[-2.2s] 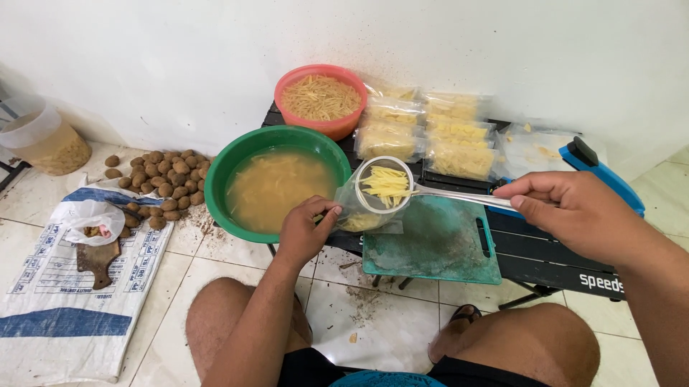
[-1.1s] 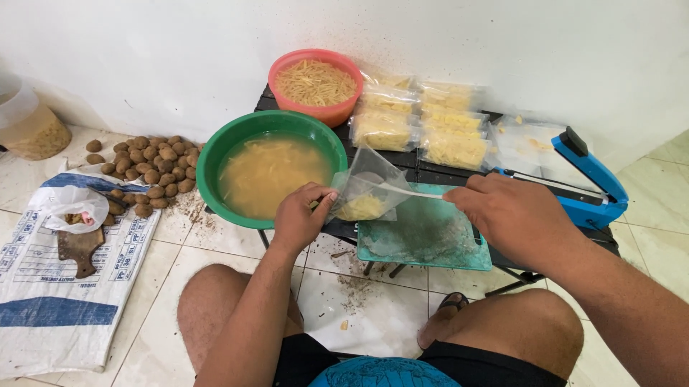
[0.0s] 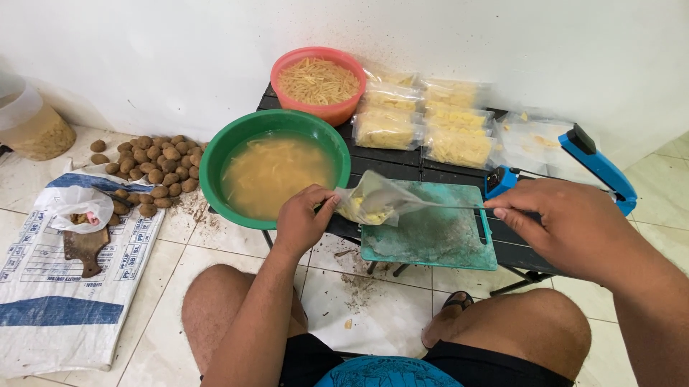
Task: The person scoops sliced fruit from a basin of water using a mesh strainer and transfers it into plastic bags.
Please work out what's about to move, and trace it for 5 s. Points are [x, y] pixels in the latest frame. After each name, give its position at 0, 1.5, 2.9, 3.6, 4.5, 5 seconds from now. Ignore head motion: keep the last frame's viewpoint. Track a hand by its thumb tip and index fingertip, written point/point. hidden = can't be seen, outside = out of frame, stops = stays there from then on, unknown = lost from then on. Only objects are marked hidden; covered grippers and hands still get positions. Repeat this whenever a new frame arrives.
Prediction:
metal mesh strainer: [401, 202] [410, 199] [413, 178] [410, 118] [325, 144] [305, 125]
right hand: [505, 214]/[496, 209] [509, 225]/[497, 216] [524, 212]/[514, 210] [509, 163]/[494, 163] [389, 145]/[380, 142] [367, 142]/[360, 135]

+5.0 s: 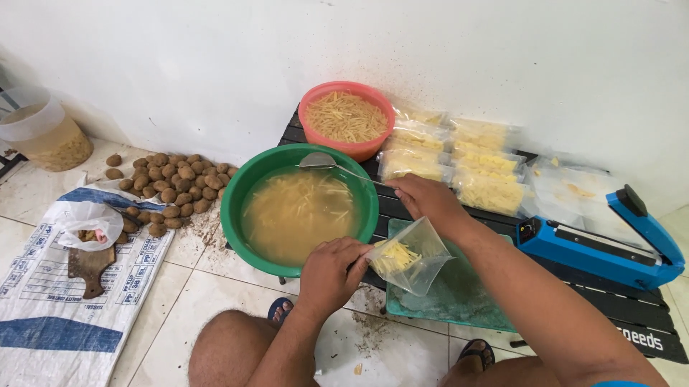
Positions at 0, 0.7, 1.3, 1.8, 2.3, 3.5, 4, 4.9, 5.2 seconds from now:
metal mesh strainer: [333, 164] [319, 202] [334, 160] [357, 193] [324, 235] [354, 199] [352, 197] [347, 198] [344, 199]
scoop of yellow sliced strips: hidden hidden hidden hidden [289, 241] [320, 192] [324, 194] [318, 189] [317, 185]
right hand: [398, 187]/[389, 178] [394, 205]/[381, 206] [405, 184]/[387, 174] [434, 197]/[414, 197] [397, 218]/[381, 226] [423, 215]/[412, 216] stops

